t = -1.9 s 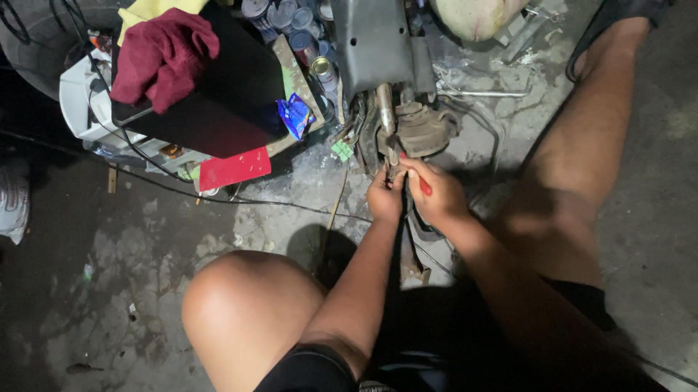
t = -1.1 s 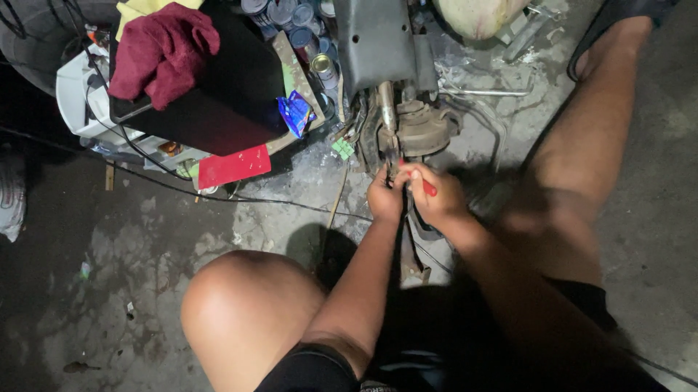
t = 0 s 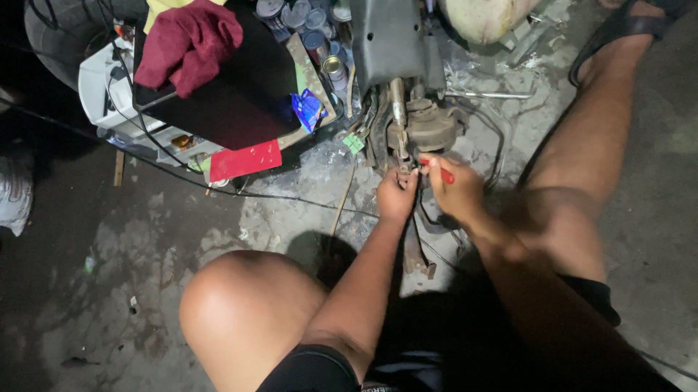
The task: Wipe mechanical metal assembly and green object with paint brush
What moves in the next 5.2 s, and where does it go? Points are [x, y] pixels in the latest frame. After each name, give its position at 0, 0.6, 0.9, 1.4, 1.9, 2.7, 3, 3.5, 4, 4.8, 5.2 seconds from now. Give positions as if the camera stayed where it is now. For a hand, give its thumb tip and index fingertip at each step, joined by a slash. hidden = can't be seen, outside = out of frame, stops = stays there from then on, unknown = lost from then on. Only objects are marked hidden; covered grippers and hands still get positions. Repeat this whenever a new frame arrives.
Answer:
red-handled paint brush: [434, 170] [425, 178] [424, 187] [421, 193] [440, 184] [424, 180] [418, 181] [406, 199] [406, 204] [429, 197] [467, 203]
left hand: [414, 172]/[407, 183] [412, 174]/[405, 173] [414, 182]/[407, 180] [418, 200]/[413, 196] [417, 246]/[400, 222] [410, 258]/[394, 234] [413, 259]/[393, 234] [415, 262]/[395, 229] [414, 258]/[393, 228] [403, 239]/[390, 224] [418, 246]/[415, 220]
right hand: [431, 162]/[423, 166] [420, 173]/[409, 167] [416, 183]/[416, 178] [412, 185]/[408, 183] [442, 172]/[429, 191] [417, 172]/[417, 190] [411, 171]/[411, 187] [400, 193]/[398, 194] [399, 196]/[398, 200] [427, 192]/[419, 195] [474, 200]/[456, 195]

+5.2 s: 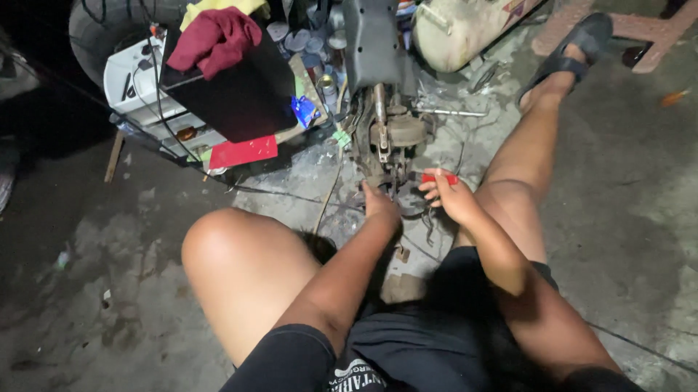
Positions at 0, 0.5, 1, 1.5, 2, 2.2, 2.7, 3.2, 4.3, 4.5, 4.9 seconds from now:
red-handled paint brush: [434, 177] [428, 192] [425, 193] [434, 187] [428, 186] [434, 169] [425, 166] [421, 165] [411, 154] [408, 154] [403, 157]
left hand: [394, 219]/[392, 201] [392, 235]/[398, 215] [393, 226]/[393, 216] [400, 180]/[397, 175] [386, 176]/[381, 173] [386, 177]/[382, 173] [389, 179]/[385, 178] [386, 178]/[386, 174] [388, 180]/[390, 176] stops
right hand: [439, 173]/[426, 173] [421, 185]/[419, 194] [418, 187]/[415, 192] [431, 182]/[427, 183] [432, 175]/[419, 184] [441, 163]/[426, 167] [429, 159]/[425, 166] [424, 160]/[416, 163] [418, 149]/[407, 152] [413, 149]/[402, 153] [406, 155]/[397, 153]

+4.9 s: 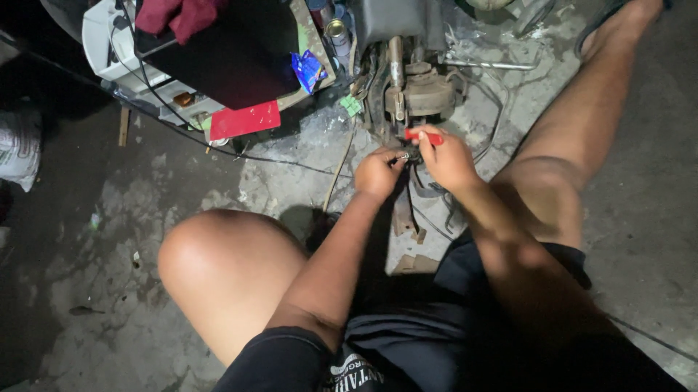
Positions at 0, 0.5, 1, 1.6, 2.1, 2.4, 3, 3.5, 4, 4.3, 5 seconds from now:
red-handled paint brush: [419, 136] [420, 130] [420, 130] [420, 138] [423, 137] [418, 142] [425, 131] [425, 123] [421, 125] [423, 127] [443, 144]
right hand: [422, 135]/[413, 131] [424, 131]/[413, 125] [421, 132]/[409, 122] [422, 132]/[414, 137] [427, 133]/[414, 135] [420, 135]/[409, 139] [429, 127]/[418, 126] [428, 123]/[415, 121] [426, 121]/[412, 123] [426, 123]/[415, 126] [441, 128]/[438, 151]

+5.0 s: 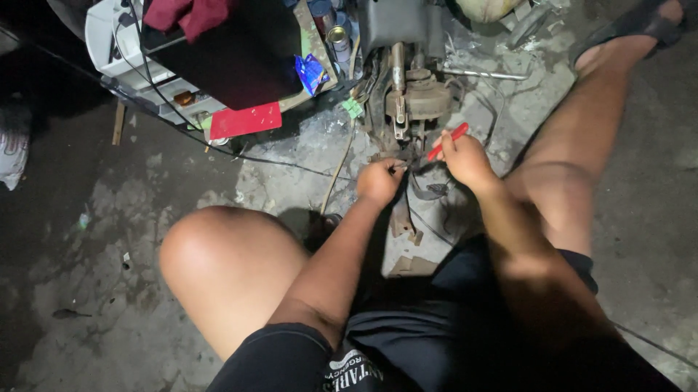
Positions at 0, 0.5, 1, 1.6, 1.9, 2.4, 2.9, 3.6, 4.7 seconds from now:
red-handled paint brush: [442, 146] [442, 151] [433, 157] [424, 157] [428, 154] [428, 141] [418, 133] [420, 141] [413, 148]
left hand: [400, 171]/[400, 167] [400, 174]/[401, 170] [399, 176]/[402, 172] [399, 183]/[402, 176] [399, 183]/[401, 177] [398, 183]/[402, 180] [399, 185]/[403, 182] [402, 199]/[404, 192] [395, 211]/[404, 180]
right hand: [441, 131]/[437, 153] [443, 140]/[435, 156] [426, 147]/[425, 169] [417, 152]/[417, 148] [421, 152]/[421, 162] [432, 138]/[418, 136] [423, 133]/[411, 125] [421, 134]/[408, 137] [412, 136]/[405, 155]

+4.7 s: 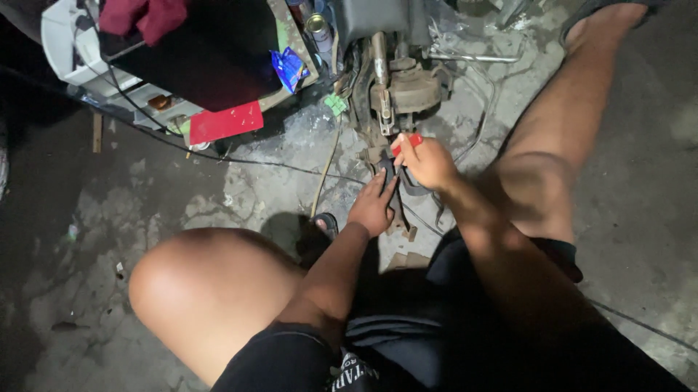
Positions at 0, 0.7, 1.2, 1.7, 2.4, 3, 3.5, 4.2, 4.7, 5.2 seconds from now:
red-handled paint brush: [402, 147] [447, 158] [454, 161] [456, 158] [445, 161] [428, 144] [411, 139] [417, 130] [417, 123] [408, 130]
left hand: [389, 209]/[396, 177] [396, 191]/[387, 160] [398, 198]/[392, 180] [397, 200]/[392, 188] [397, 204]/[393, 190] [404, 211]/[390, 175] [404, 212]/[392, 178] [403, 211]/[397, 180] [403, 212]/[395, 179] [404, 203]/[395, 176]
right hand: [401, 135]/[394, 154] [442, 147]/[441, 177] [446, 153]/[450, 176] [448, 151]/[459, 169] [437, 155]/[444, 171] [430, 142]/[417, 132] [407, 137]/[399, 130] [412, 120]/[409, 144] [414, 119]/[404, 124] [402, 123]/[404, 141]

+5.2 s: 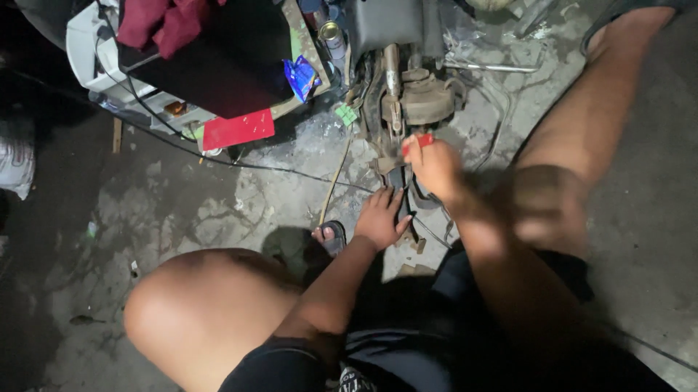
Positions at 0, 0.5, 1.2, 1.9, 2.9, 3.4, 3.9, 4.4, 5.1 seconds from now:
red-handled paint brush: [414, 146] [419, 161] [423, 148] [456, 111] [458, 108] [446, 112] stops
green plastic connector: [346, 113] [346, 113] [346, 112] [398, 101] stops
left hand: [410, 217]/[402, 189] [399, 180]/[392, 179] [334, 112]/[343, 117] [400, 118]/[382, 75] [411, 112]/[402, 70] [411, 110]/[402, 66] [406, 112]/[402, 69] [406, 110]/[401, 64] [407, 112]/[402, 69]
right hand: [408, 139]/[410, 156] [413, 152]/[416, 179] [422, 134]/[415, 159] [464, 105]/[447, 104] [447, 98]/[442, 86] [432, 103]/[423, 90] [430, 108]/[420, 100] [419, 107]/[417, 94] [421, 105]/[420, 90]

